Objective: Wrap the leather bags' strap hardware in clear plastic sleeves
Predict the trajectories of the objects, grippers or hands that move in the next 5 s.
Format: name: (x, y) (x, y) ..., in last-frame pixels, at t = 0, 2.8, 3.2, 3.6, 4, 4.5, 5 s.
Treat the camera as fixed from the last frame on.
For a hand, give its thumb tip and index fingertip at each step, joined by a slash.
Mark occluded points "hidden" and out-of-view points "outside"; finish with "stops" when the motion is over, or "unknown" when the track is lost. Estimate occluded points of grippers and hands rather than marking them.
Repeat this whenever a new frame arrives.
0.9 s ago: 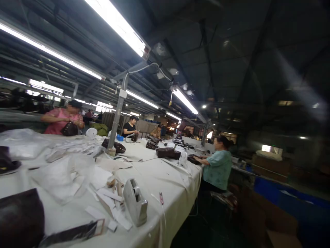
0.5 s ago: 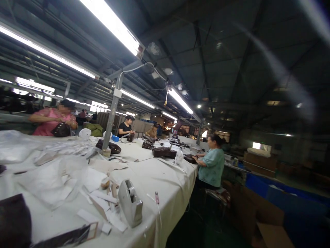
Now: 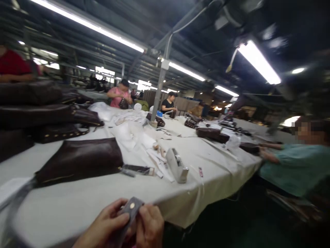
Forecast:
studded strap in clear plastic sleeve: (129, 215) (133, 230) (129, 230) (126, 224) (124, 222) (122, 223) (121, 215)
right hand: (142, 208)/(138, 209) (131, 227)/(130, 223) (132, 223)/(133, 214) (129, 211)/(132, 207) (122, 220)/(123, 209) (124, 222)/(123, 213) (127, 210)/(123, 205)

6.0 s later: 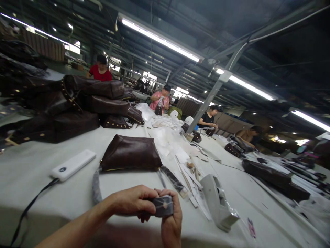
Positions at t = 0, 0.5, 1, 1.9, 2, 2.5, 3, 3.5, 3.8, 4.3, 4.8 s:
dark brown leather bag: (132, 154) (132, 154) (132, 155) (133, 157) (133, 157) (133, 157) (134, 157) (133, 159) (132, 159) (133, 159) (131, 163)
studded strap in clear plastic sleeve: (162, 206) (161, 198) (162, 197) (154, 202) (155, 205) (150, 204) (149, 204) (138, 210) (140, 207) (146, 183) (138, 189)
left hand: (151, 212)/(155, 211) (160, 207)/(162, 210) (159, 204)/(159, 201) (153, 206)/(155, 209) (153, 209)/(153, 214) (146, 208)/(146, 211) (145, 208)/(147, 214) (129, 216)/(133, 219) (138, 211)/(140, 216) (148, 183)/(151, 186) (135, 188)/(138, 193)
right hand: (161, 200)/(162, 196) (166, 196)/(161, 189) (160, 191)/(164, 185) (160, 201)/(154, 193) (163, 204)/(154, 197) (151, 201)/(150, 194) (146, 205)/(146, 199) (136, 214)/(136, 204) (138, 210)/(138, 201) (177, 171)/(174, 165) (169, 174)/(167, 163)

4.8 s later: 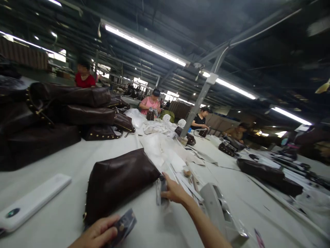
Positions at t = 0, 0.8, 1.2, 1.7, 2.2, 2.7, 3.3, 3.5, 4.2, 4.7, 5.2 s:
dark brown leather bag: (120, 183) (124, 180) (125, 182) (126, 188) (125, 192) (126, 192) (126, 191) (128, 187) (133, 187) (135, 185) (136, 191)
studded strap in clear plastic sleeve: (124, 226) (126, 213) (132, 214) (127, 233) (124, 243) (128, 235) (136, 228) (138, 220) (137, 220) (135, 218) (136, 229)
white paper strip: hidden (146, 243) (146, 243) (146, 243) hidden hidden (163, 234) outside outside outside outside
left hand: (119, 228)/(126, 231) (128, 214)/(124, 222) (128, 217)/(127, 225) (124, 234)/(121, 243) (124, 239)/(120, 245) (132, 247)/(125, 247) (136, 232)/(133, 235) (136, 226)/(132, 228) (138, 223)/(134, 225) (137, 218)/(134, 219) (140, 230)/(135, 232)
right hand: (166, 192)/(162, 178) (164, 195)/(158, 197) (155, 208)/(154, 217) (143, 225)/(142, 238) (136, 235)/(138, 237) (138, 234)/(138, 233) outside/(140, 242) outside/(137, 246) outside outside outside

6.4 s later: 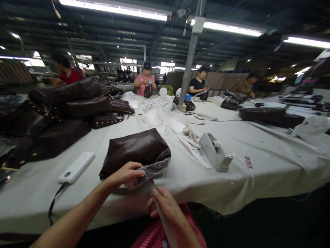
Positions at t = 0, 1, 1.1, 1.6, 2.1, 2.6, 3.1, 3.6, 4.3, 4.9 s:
white paper strip: (163, 217) (154, 209) (153, 208) (149, 204) (148, 202) (148, 198) (153, 197) (149, 193) (150, 192) (146, 175)
left hand: (146, 174)/(145, 177) (143, 180)/(144, 177) (143, 180)/(145, 178) (143, 183)/(144, 178) (143, 182)/(145, 175) (144, 180)/(146, 166) (144, 179)/(146, 164) (144, 181)/(145, 165) (145, 181)/(143, 171) (144, 177)/(145, 172)
right hand: (151, 187)/(151, 195) (142, 184)/(142, 188) (142, 183)/(142, 186) (142, 185)/(143, 179) (143, 193)/(147, 193) (143, 182)/(147, 184) (147, 181)/(152, 183) (150, 164)/(146, 166) (146, 165)/(144, 168) (163, 199)/(153, 184)

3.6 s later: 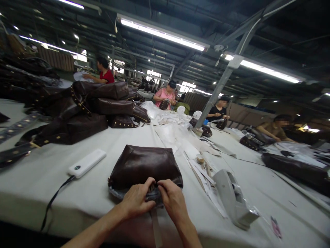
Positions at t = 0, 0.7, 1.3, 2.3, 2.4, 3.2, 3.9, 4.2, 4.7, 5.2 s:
white paper strip: (156, 224) (156, 222) (155, 199) (157, 202) (156, 195) (155, 200) (154, 206) (155, 204) (156, 205) (154, 194)
left hand: (152, 204)/(156, 185) (152, 205)/(152, 191) (153, 200)/(154, 193) (152, 204)/(157, 196) (152, 206)/(157, 196) (150, 203)/(153, 202) (151, 202)/(154, 207) (151, 200)/(154, 208) (152, 207)/(156, 209) (152, 189)/(153, 193)
right hand: (163, 186)/(157, 187) (157, 186)/(155, 189) (167, 237)/(159, 212) (164, 215)/(155, 210) (164, 212)/(156, 209) (158, 199)/(153, 198) (158, 204)/(155, 206) (160, 205)/(157, 205) (162, 208)/(160, 201) (159, 186)/(155, 188)

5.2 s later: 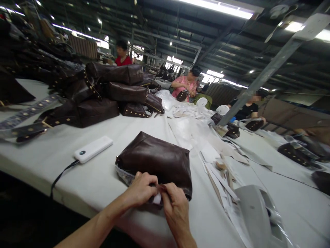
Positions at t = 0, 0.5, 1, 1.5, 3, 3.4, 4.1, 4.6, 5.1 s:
dark brown leather bag: (156, 161) (157, 161) (158, 161) (157, 161) hidden (155, 161) (162, 162) stops
studded strap in clear plastic sleeve: (154, 197) (154, 196) (152, 198) (150, 198) hidden (168, 192) (170, 197) (171, 198) (170, 200)
white paper strip: (158, 197) (159, 192) (157, 196) (155, 197) hidden (173, 194) (177, 197) (175, 194) (175, 198)
right hand: (164, 189)/(159, 190) (163, 191)/(157, 193) (161, 198)/(156, 197) (157, 198)/(158, 202) (295, 229)/(296, 233) unknown

